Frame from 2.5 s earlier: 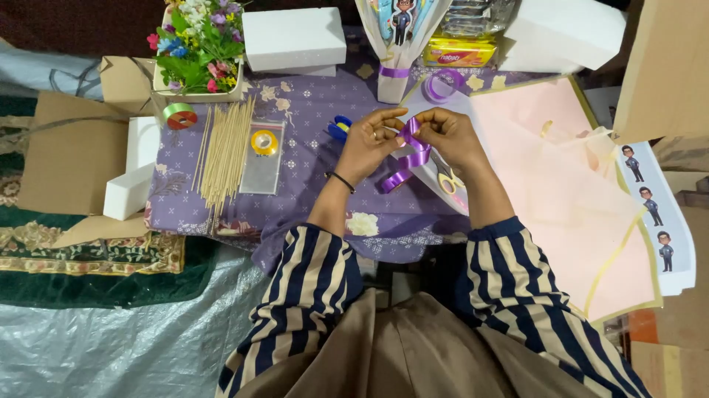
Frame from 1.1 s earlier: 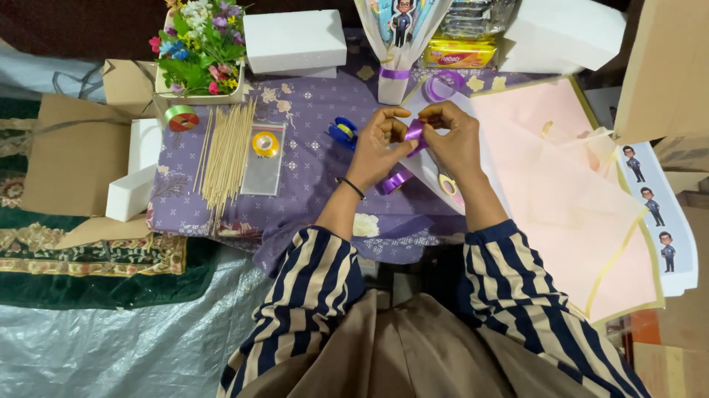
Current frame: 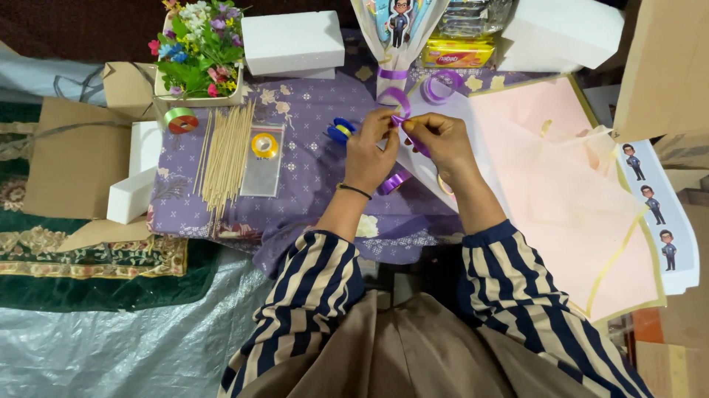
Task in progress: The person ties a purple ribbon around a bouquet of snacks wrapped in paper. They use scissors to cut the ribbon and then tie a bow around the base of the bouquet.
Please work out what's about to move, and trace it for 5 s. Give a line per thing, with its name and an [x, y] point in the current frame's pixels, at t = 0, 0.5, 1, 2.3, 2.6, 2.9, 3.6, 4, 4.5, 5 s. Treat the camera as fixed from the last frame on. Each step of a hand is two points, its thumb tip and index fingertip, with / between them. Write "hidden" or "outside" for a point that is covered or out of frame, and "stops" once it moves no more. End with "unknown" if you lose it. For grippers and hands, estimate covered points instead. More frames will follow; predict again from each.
purple ribbon strip: [401, 119] [407, 121] [407, 124] [416, 147] [417, 146] [418, 136] [409, 128] [409, 119] [415, 124] [419, 124]
left hand: [395, 129]/[397, 113] [393, 119]/[392, 110] [400, 129]/[394, 115] [403, 140]/[399, 124] [398, 146]/[399, 138] [403, 143]/[405, 138] [389, 132]/[390, 130] [390, 132]/[392, 128] [394, 131]/[394, 131] [400, 136]/[401, 134]
right hand: [405, 125]/[406, 127] [403, 127]/[411, 130] [401, 133]/[412, 135] [405, 138]/[412, 133] [405, 142]/[412, 136] [415, 118]/[421, 120] [439, 149]/[414, 138] [415, 139]/[414, 136] [410, 134]/[418, 130] [419, 132]/[418, 130]

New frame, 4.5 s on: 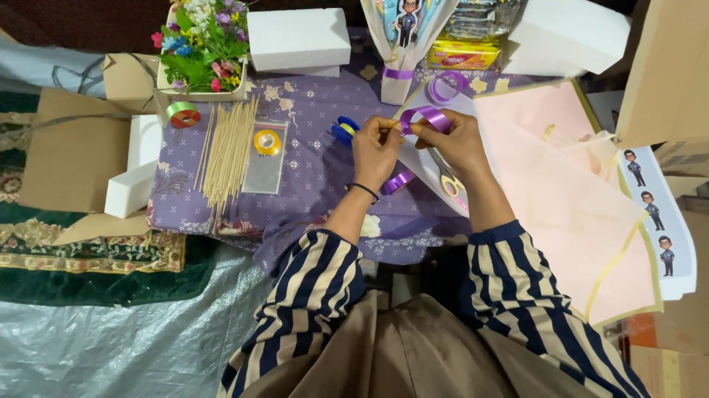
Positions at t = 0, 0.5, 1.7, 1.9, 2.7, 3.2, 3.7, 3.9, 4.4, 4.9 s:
purple ribbon strip: [419, 121] [423, 121] [415, 122] [415, 120] [407, 126] [418, 127] [426, 139] [426, 145] stops
left hand: [397, 128]/[398, 127] [404, 132]/[404, 130] [398, 128]/[399, 127] [397, 128]/[398, 127] [393, 128]/[395, 125] [404, 137]/[405, 135] [404, 143]/[411, 129] [410, 141]/[405, 128] [408, 140]/[396, 126] [414, 153]/[402, 113]
right hand: [414, 130]/[422, 127] [422, 129]/[422, 127] [416, 130]/[427, 117] [415, 128]/[426, 126] [423, 135]/[413, 137] [430, 125]/[426, 98] [420, 124]/[420, 99] [429, 140]/[414, 119] [412, 143]/[413, 133] [412, 135]/[412, 132]

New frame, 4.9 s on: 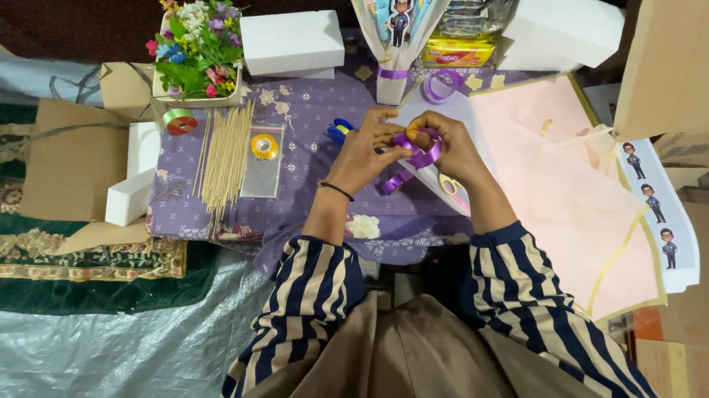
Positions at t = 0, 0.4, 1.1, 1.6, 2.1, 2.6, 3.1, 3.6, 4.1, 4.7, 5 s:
purple ribbon strip: [419, 148] [422, 138] [416, 141] [408, 143] [406, 144] [409, 142] [410, 149] [408, 148] [416, 143] [413, 140] [408, 130]
left hand: [409, 155]/[395, 117] [418, 134]/[409, 126] [413, 136]/[402, 119] [393, 121]/[395, 120] [396, 126]/[394, 115] [400, 130]/[393, 107] [405, 135]/[398, 112] [396, 133]/[395, 114] [399, 133]/[394, 112] [396, 128]/[398, 125] [386, 125]/[388, 121]
right hand: [406, 137]/[406, 135] [418, 123]/[415, 124] [409, 122]/[410, 121] [397, 129]/[408, 120] [396, 141]/[408, 122] [401, 142]/[411, 118] [407, 151]/[410, 124] [403, 149]/[411, 116] [402, 135]/[409, 129] [405, 130]/[412, 124] [436, 115]/[422, 111]

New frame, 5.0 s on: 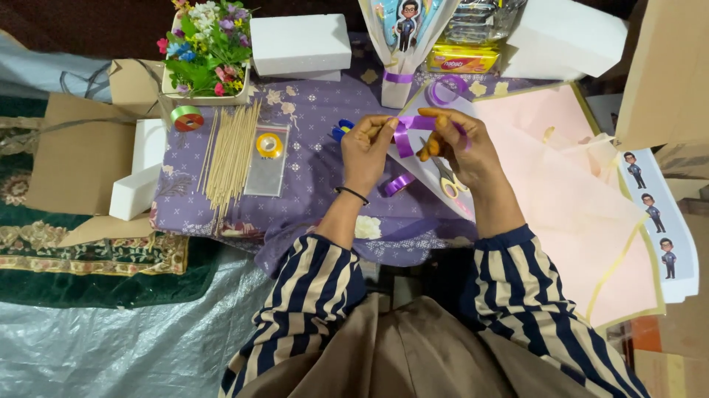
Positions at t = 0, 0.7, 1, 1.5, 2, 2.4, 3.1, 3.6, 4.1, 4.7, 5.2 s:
purple ribbon strip: [414, 129] [406, 136] [402, 137] [404, 132] [404, 128] [405, 123] [404, 136] [413, 144] [413, 141] [408, 142] [415, 144]
left hand: [393, 124]/[395, 120] [394, 123]/[395, 121] [391, 122]/[391, 121] [392, 123]/[394, 118] [397, 125]/[396, 120] [400, 127]/[399, 121] [400, 127]/[399, 121] [403, 129]/[405, 124] [403, 125]/[408, 121] [407, 131]/[407, 130] [409, 137]/[408, 133]
right hand: [443, 115]/[429, 110] [427, 131]/[426, 117] [420, 132]/[418, 136] [411, 125]/[410, 124] [408, 123]/[406, 129] [411, 123]/[406, 127] [425, 122]/[422, 123] [415, 136]/[419, 131] [416, 132]/[419, 127] [411, 132]/[414, 126] [416, 136]/[417, 134]

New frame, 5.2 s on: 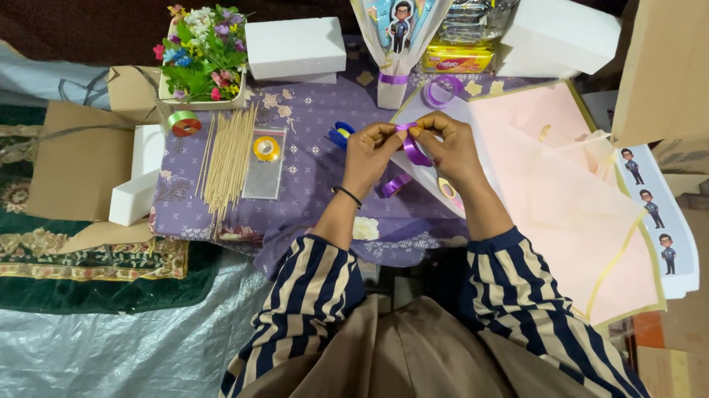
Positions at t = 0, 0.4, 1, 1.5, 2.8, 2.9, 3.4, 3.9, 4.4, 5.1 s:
purple ribbon strip: [411, 144] [413, 153] [418, 157] [419, 156] [408, 127] [409, 124] [408, 119] stops
left hand: [405, 136]/[404, 133] [401, 144]/[400, 142] [404, 150]/[403, 146] [406, 152]/[403, 147] [393, 128]/[393, 129] [394, 126]/[391, 129] stops
right hand: [412, 135]/[413, 133] [411, 150]/[409, 146] [414, 152]/[410, 142] [416, 151]/[416, 136] [415, 134]/[419, 124] [418, 129]/[424, 120] [406, 128]/[403, 129] [407, 126]/[402, 123] [403, 140]/[404, 113] [421, 122]/[444, 86]

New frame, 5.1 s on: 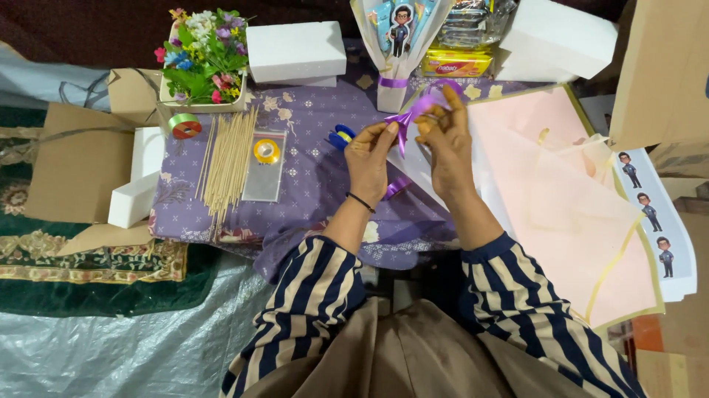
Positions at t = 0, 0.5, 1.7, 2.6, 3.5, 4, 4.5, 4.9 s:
purple ribbon strip: [408, 118] [422, 128] [392, 114] [394, 115] [395, 113] [398, 119] [398, 132] [398, 139]
left hand: [394, 128]/[392, 125] [403, 134]/[408, 134] [385, 125]/[386, 121] [390, 127]/[390, 125] [392, 130]/[391, 129] [391, 131]/[390, 129] [392, 138]/[390, 140] [395, 142]/[394, 143]
right hand: [422, 124]/[445, 88] [423, 130]/[445, 98] [384, 140]/[404, 137] [402, 133]/[409, 132] [399, 127]/[394, 123] [389, 146]/[394, 136] [394, 157]/[390, 148] [398, 148]/[396, 147]

